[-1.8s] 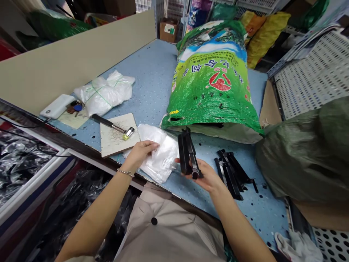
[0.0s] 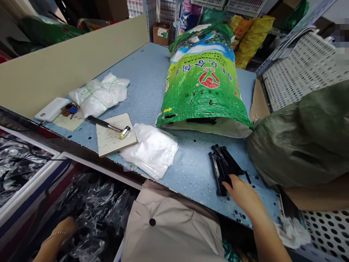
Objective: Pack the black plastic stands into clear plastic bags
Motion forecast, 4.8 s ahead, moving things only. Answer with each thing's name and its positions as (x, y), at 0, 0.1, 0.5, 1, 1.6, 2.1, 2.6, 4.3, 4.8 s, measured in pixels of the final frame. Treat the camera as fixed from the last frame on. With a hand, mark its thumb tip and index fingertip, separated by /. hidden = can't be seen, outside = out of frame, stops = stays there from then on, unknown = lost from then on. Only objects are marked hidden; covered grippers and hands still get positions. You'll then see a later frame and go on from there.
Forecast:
black plastic stand: (219, 173) (217, 171) (186, 156) (159, 137) (158, 153) (97, 201) hidden hidden hidden
black plastic stand: (231, 162) (231, 162) (231, 162) (231, 162) (231, 162) (231, 162) (226, 163) (152, 151) hidden
clear plastic bag: hidden hidden (159, 149) (151, 148) (153, 146) (103, 188) hidden hidden hidden
right hand: (227, 183)/(228, 181) (221, 180)/(221, 179) (188, 166)/(184, 165) (160, 144)/(159, 147) (162, 162)/(157, 167) (182, 170)/(177, 160) (231, 169)/(230, 166) (161, 165)/(162, 160) (180, 139)/(177, 135)

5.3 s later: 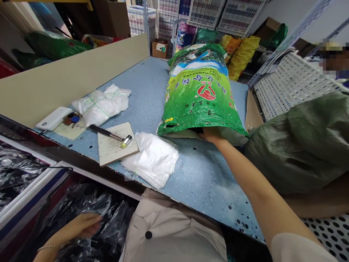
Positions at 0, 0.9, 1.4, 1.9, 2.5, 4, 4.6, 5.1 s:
black plastic stand: hidden (210, 163) (203, 167) (225, 179) stops
black plastic stand: hidden hidden hidden hidden (195, 156) (217, 171) stops
black plastic stand: hidden hidden hidden hidden hidden (194, 133) (211, 161) (202, 159)
right hand: (199, 136)/(198, 128) (209, 160)/(200, 168) (205, 151)/(203, 156) (215, 120)/(215, 119) (194, 184)/(190, 173) (186, 133)/(186, 131) (199, 149)/(198, 155) (192, 165)/(193, 168)

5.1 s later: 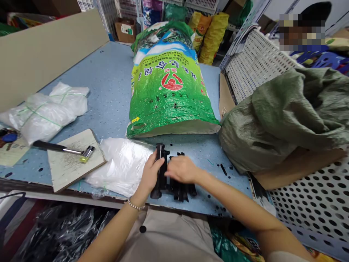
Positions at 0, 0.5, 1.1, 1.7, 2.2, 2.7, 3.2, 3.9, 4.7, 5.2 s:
black plastic stand: (159, 171) (180, 171) stops
black plastic stand: hidden hidden (165, 173) (157, 169) (156, 175) (165, 172) (170, 161) stops
left hand: (165, 159)/(165, 154) (164, 165)/(160, 152) (166, 161)/(171, 157) (162, 157)/(162, 157) (152, 163)/(150, 154) (161, 168)/(160, 156) (161, 155)/(168, 152) (166, 168)/(165, 161) (160, 164)/(165, 167) (160, 158)/(169, 165)

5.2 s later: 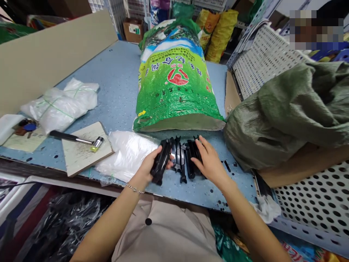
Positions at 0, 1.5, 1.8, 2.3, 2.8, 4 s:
black plastic stand: (177, 153) (177, 153) (177, 153) (177, 153) (171, 158) (146, 152)
black plastic stand: (162, 161) (147, 164) (146, 155) (122, 163) hidden hidden
clear plastic bag: hidden (131, 152) (133, 150) (124, 164) hidden hidden
left hand: (165, 149)/(173, 157) (124, 151)/(127, 151) (130, 168)/(139, 151) (123, 201)/(133, 184) (68, 251)/outside (118, 158)/(126, 147)
right hand: (192, 159)/(192, 142) (158, 164)/(146, 177) (154, 156)/(140, 169) (135, 187)/(130, 179) (175, 144)/(167, 147) (145, 164)/(144, 165)

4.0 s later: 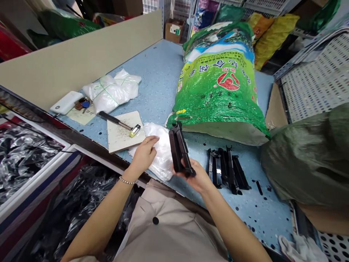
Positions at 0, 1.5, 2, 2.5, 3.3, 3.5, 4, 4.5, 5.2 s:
black plastic stand: (215, 169) (214, 170) (205, 169) (173, 141) (175, 139) (187, 138) (167, 141) stops
clear plastic bag: hidden hidden (168, 152) (161, 153) (161, 152) (161, 149) (158, 153) stops
right hand: (178, 161)/(175, 162) (218, 177)/(217, 167) (209, 174)/(209, 165) (172, 150)/(169, 148) (176, 149)/(175, 147) (182, 150)/(180, 149) (166, 148)/(167, 148) (167, 147)/(166, 146) (165, 151)/(165, 150)

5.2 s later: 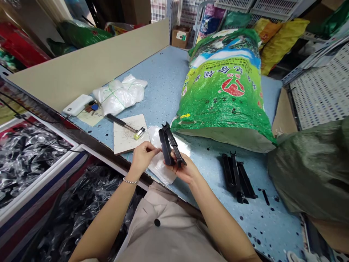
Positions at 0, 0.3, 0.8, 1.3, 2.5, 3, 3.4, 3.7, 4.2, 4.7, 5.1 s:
black plastic stand: (230, 172) (230, 172) (230, 172) (230, 172) (230, 172) (232, 173) (214, 169) (212, 162) (191, 165) (186, 158) (132, 189)
black plastic stand: (171, 146) (176, 143) (175, 144) (175, 161) (134, 182) hidden hidden hidden hidden hidden hidden
clear plastic bag: (162, 157) (161, 153) (160, 151) (164, 151) (138, 179) hidden hidden hidden hidden hidden hidden
clear plastic bag: hidden hidden hidden hidden hidden hidden (172, 155) (172, 155) (172, 152) (182, 155) (131, 186)
left hand: (160, 151)/(155, 152) (154, 148)/(150, 150) (149, 148)/(145, 151) (148, 153)/(151, 153) (133, 196)/(140, 184) (116, 193)/(103, 202) (172, 158)/(170, 161) (167, 155)/(165, 159) (161, 153)/(168, 150) (175, 186)/(195, 176) (118, 182)/(126, 176)
right hand: (168, 155)/(168, 154) (176, 150)/(175, 149) (175, 150)/(175, 150) (181, 171)/(177, 172) (187, 184)/(180, 174) (228, 161)/(217, 158) (227, 161)/(221, 162) (224, 164)/(222, 165) (193, 172)/(189, 175) (181, 166)/(182, 159) (197, 192)/(188, 179)

